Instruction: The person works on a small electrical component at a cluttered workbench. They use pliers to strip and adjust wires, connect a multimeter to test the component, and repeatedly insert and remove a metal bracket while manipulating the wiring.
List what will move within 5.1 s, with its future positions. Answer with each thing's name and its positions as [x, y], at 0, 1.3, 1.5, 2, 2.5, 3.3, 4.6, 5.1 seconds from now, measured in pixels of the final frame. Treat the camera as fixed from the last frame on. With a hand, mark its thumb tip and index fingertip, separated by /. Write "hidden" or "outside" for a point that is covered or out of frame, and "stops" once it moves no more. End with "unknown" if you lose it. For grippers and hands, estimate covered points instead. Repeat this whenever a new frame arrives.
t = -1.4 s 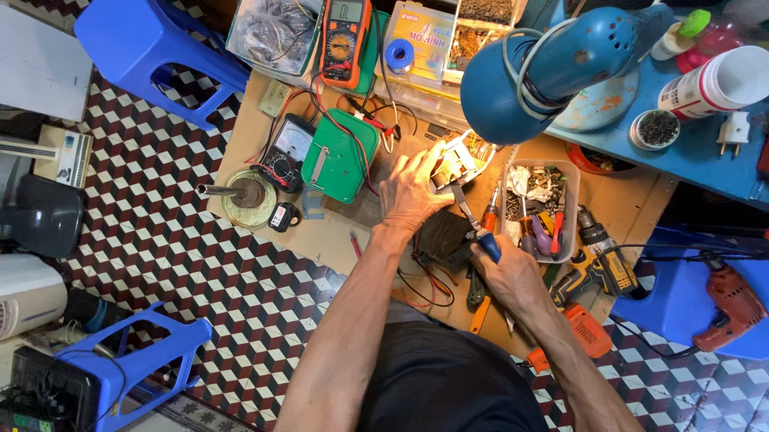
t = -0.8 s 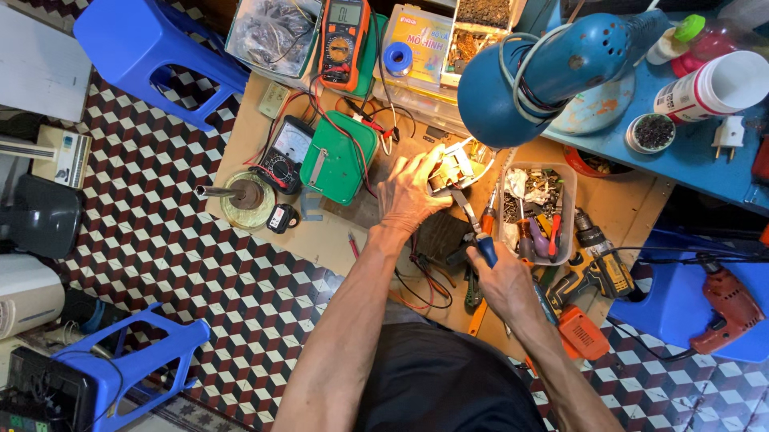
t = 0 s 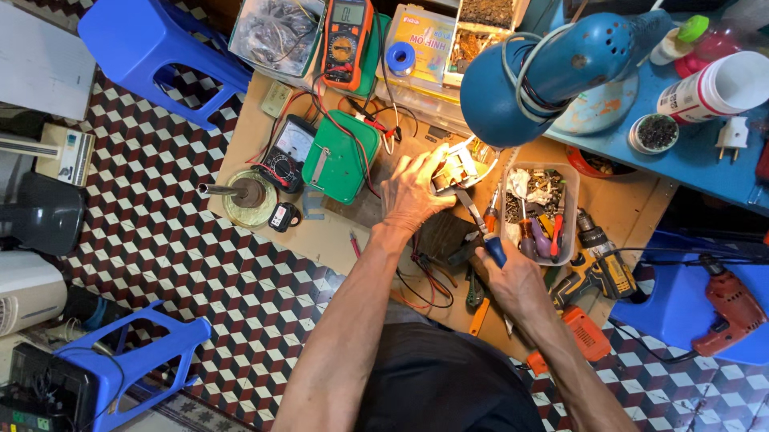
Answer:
blue-handled pliers: [485, 233] [493, 232] [483, 237] [484, 241] [483, 238] [485, 239] [486, 248] [512, 288]
right hand: [482, 253]/[492, 257] [492, 251]/[499, 263] [477, 258]/[486, 272] [480, 261]/[490, 277] [481, 260]/[493, 262] [481, 257]/[489, 268] [482, 273]/[489, 276] [508, 308]/[517, 316]

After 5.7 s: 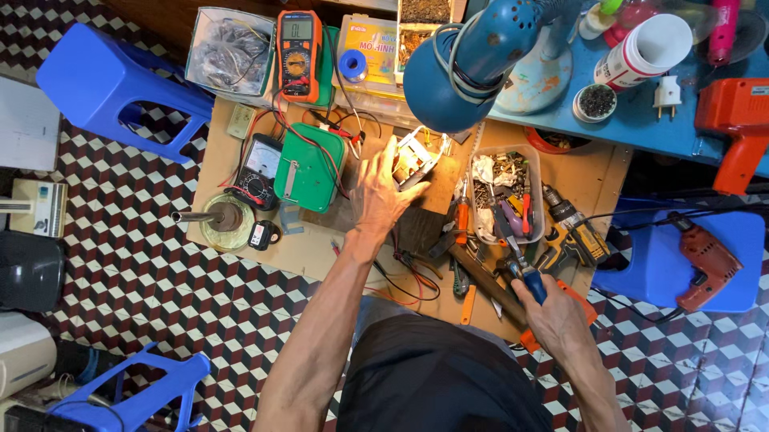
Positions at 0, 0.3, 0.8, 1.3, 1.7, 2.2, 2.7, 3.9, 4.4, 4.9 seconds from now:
small transformer with wire leads: [415, 158] [400, 166] stops
blue-handled pliers: [523, 266] [506, 259] [455, 269] [424, 249] [438, 251] stops
flat dark metal lamination strip: [502, 222] [475, 216] [414, 233] [332, 222] [315, 221] [308, 222] [328, 233] [312, 176] stops
left hand: [425, 184]/[392, 136] [432, 214]/[416, 192] [396, 217]/[410, 215] [330, 207]/[345, 209] [325, 209]/[338, 209] [327, 206]/[339, 216] [301, 181]/[290, 168] [278, 199]/[279, 186] [296, 208]/[294, 199] [294, 187]/[294, 186]
right hand: [519, 287]/[529, 305] [507, 288]/[519, 295] [464, 299]/[471, 265] [416, 259]/[427, 243] [322, 237]/[338, 225] [312, 231]/[319, 221] [352, 244]/[357, 241] [329, 202]/[338, 196] [358, 260]/[368, 256] [361, 264]/[371, 260]

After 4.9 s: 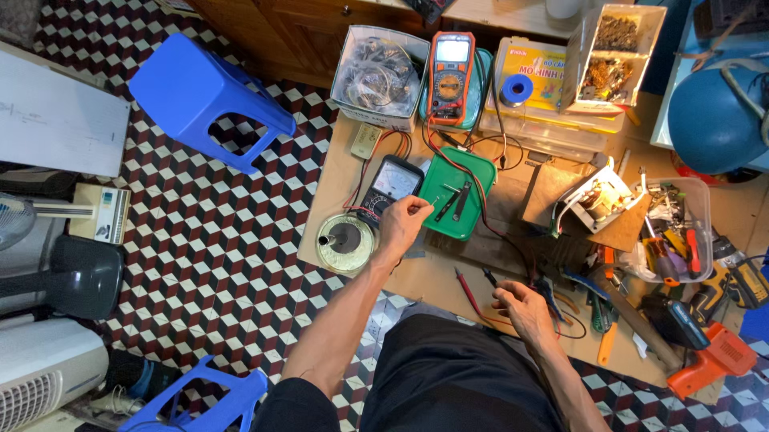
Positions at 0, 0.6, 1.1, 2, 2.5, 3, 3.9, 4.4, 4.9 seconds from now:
small transformer with wire leads: [598, 199] [598, 199] [598, 199] [598, 199] [598, 199] [598, 199] [614, 194] [602, 198] [594, 206]
left hand: [430, 209]/[424, 208] [450, 231]/[444, 205] [518, 277]/[592, 284] [473, 353]/[491, 355] [525, 230]/[502, 196] [517, 160]/[495, 165] [598, 225]/[558, 175] [578, 194]/[559, 184] [557, 212]/[548, 211]
right hand: [499, 292]/[499, 287] [505, 263]/[511, 255] [600, 276]/[568, 259] [478, 381]/[474, 370] [517, 338]/[516, 326] [630, 219]/[618, 210] [623, 224]/[618, 213] [614, 217]/[604, 202] [617, 192]/[601, 193]

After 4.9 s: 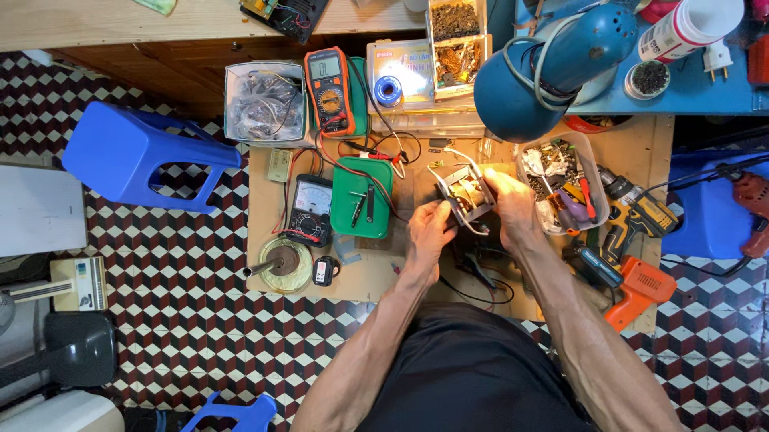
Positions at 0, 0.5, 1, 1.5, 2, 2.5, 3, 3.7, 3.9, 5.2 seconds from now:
small transformer with wire leads: [466, 193] [456, 200] [507, 197] [497, 198] [483, 198] [480, 191] [482, 187] [488, 183] [482, 178] [462, 183]
left hand: [444, 203]/[445, 201] [476, 220]/[480, 214] [472, 221]/[473, 159] [451, 207]/[440, 184] [439, 207]/[437, 194] [473, 208]/[437, 169] [472, 200]/[442, 170] [459, 199]/[447, 174] [461, 193]/[446, 170] [459, 191]/[441, 169]
right hand: [489, 174]/[480, 177] [439, 158]/[467, 178] [502, 231]/[523, 204] [520, 226]/[516, 219] [530, 210]/[524, 205] [536, 199]/[529, 191] [557, 220]/[563, 208] [503, 270]/[500, 256] [503, 238]/[503, 231] [472, 200]/[483, 187]

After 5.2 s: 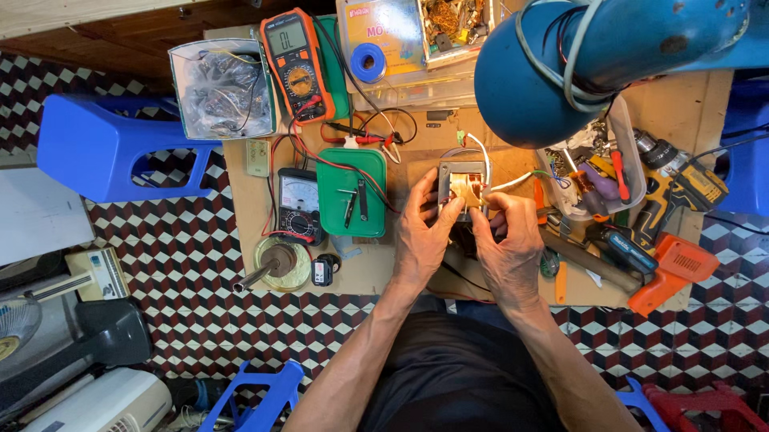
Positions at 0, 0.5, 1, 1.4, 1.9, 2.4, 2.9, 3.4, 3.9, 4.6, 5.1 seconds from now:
small transformer with wire leads: [463, 191] [471, 199] [471, 199] [471, 199] [471, 199] [471, 199] [471, 199] [471, 199] [471, 199] [461, 178] [458, 169]
flat dark metal lamination strip: [363, 199] [363, 199] [363, 199] [363, 199] [363, 199] [363, 199] [363, 199] [366, 210] [417, 228] [521, 183] [516, 174]
left hand: [459, 203]/[436, 171] [414, 269]/[415, 249] [369, 266]/[357, 255] [376, 266]/[343, 250] [378, 276]/[344, 259] [377, 285]/[354, 263] [355, 227]/[344, 219] [363, 220]/[355, 218] [392, 248]/[393, 237] [494, 223]/[449, 141] [509, 209]/[478, 121]
right hand: [475, 212]/[489, 198] [515, 248]/[514, 252] [501, 284]/[520, 249] [497, 295]/[514, 264] [488, 299]/[503, 268] [475, 297]/[488, 264] [472, 295]/[486, 263] [464, 291]/[475, 262] [487, 250]/[473, 241] [548, 179]/[536, 178] [533, 167]/[524, 171]

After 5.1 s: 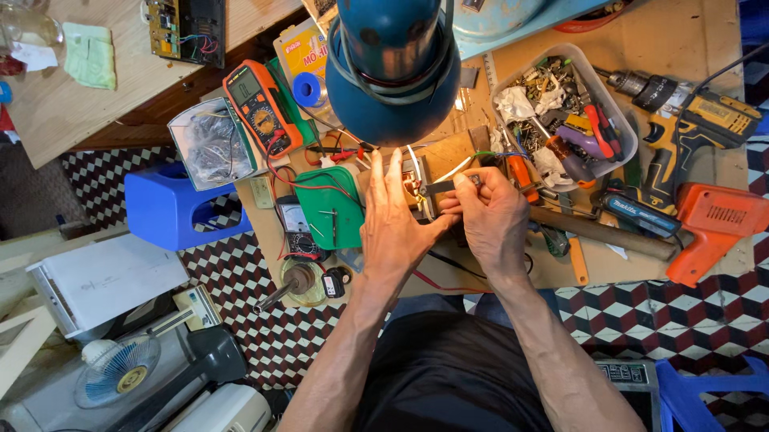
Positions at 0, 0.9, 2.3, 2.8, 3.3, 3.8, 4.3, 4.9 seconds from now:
small transformer with wire leads: [412, 186] [401, 183] [398, 179] [410, 181] [416, 183] [428, 181] [448, 183] [456, 187]
flat dark metal lamination strip: [451, 185] [452, 164] [435, 161] [447, 167] [454, 172] [455, 182] [457, 193] [459, 196]
left hand: [453, 219]/[393, 146] [423, 202]/[383, 150] [421, 197]/[384, 149] [439, 199]/[395, 146] [447, 198]/[392, 143] [391, 201]/[394, 184] [399, 188]/[408, 182] [406, 175]/[414, 168]
right hand: [461, 176]/[458, 180] [458, 165]/[453, 160] [430, 169]/[439, 160] [442, 170]/[449, 164] [462, 168]/[463, 163] [468, 175]/[472, 165] [472, 186]/[482, 178] [475, 190]/[488, 178]

